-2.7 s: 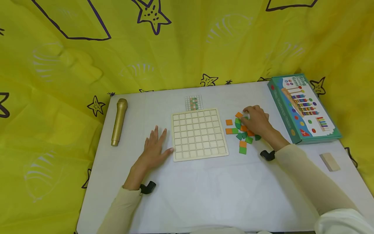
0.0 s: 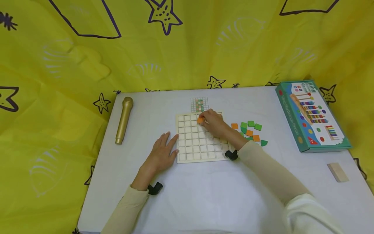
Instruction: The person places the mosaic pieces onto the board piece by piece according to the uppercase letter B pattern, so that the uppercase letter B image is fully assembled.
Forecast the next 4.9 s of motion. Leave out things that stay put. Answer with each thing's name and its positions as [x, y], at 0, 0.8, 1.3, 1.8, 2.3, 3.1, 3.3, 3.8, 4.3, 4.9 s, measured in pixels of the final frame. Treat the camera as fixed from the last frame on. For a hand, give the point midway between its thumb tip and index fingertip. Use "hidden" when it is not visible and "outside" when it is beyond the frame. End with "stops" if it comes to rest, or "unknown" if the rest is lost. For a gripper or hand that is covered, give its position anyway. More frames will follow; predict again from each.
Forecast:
light green square tile: [258, 127] [258, 127] [258, 127] [258, 127] [258, 127] [258, 127] [258, 123] [229, 117] [205, 122] [200, 122]
right hand: [202, 120] [196, 124] [197, 124] [235, 116] [261, 124] [261, 126] [261, 123] [232, 117] [206, 122] [204, 125]

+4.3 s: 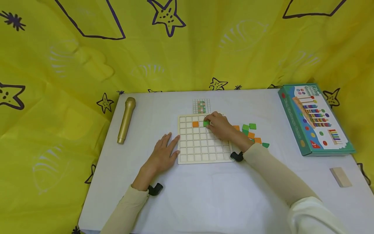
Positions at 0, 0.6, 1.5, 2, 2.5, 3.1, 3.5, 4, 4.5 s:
dark green quarter-circle tile: [245, 132] [245, 132] [245, 132] [246, 130] [245, 127] [250, 127] stops
right hand: [208, 123] [205, 126] [241, 124] [248, 131] [246, 127] [253, 127] stops

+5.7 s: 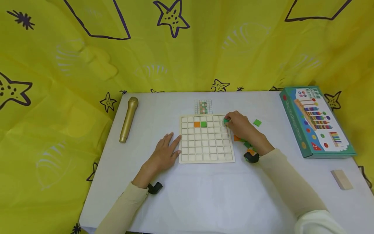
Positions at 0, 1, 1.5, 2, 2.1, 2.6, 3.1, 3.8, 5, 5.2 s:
dark green quarter-circle tile: [226, 121] [209, 124] stops
light green square tile: [257, 123] [257, 123] [256, 123] [256, 122] [255, 123] [237, 119] [202, 129] [197, 131] stops
right hand: [228, 121] [212, 126] [247, 119] [258, 122] [258, 123] [239, 120] [204, 130] [200, 132] [240, 128] [240, 127]

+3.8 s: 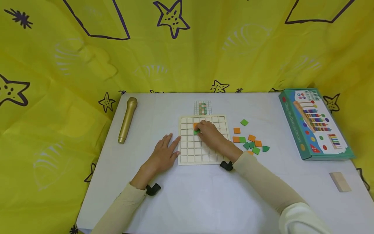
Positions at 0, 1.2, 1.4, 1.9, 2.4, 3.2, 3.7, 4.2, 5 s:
orange square tile: [237, 131] [236, 129] [236, 129] [234, 127] [217, 129] [209, 131] stops
right hand: [199, 133] [240, 129] [239, 129] [237, 126] [220, 128] [213, 132] [226, 133] [258, 136] [255, 133]

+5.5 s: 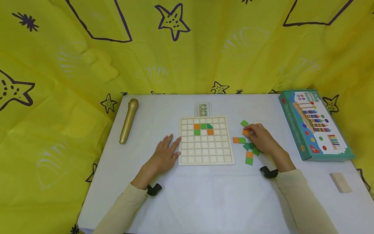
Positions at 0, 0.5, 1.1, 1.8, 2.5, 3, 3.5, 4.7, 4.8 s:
orange square tile: [246, 132] [215, 135] [197, 138] stops
light green square tile: [244, 124] [244, 124] [244, 124] [244, 124] [244, 123] [241, 125] [230, 125] [204, 137] [204, 138]
right hand: [248, 132] [217, 135] [200, 141] [205, 140] [248, 124] [244, 125] [232, 126] [206, 141] [208, 141]

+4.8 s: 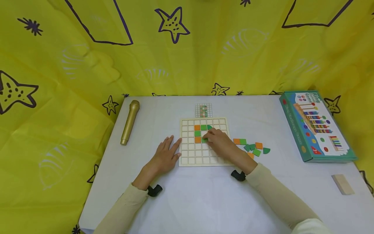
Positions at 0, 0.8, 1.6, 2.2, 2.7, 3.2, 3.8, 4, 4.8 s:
dark green quarter-circle tile: [247, 148] [246, 145] [246, 137] [246, 137] [249, 136] [233, 135] [213, 138] stops
right hand: [208, 142] [251, 147] [249, 138] [248, 138] [249, 138] [235, 136] [214, 141] [213, 142] [217, 140]

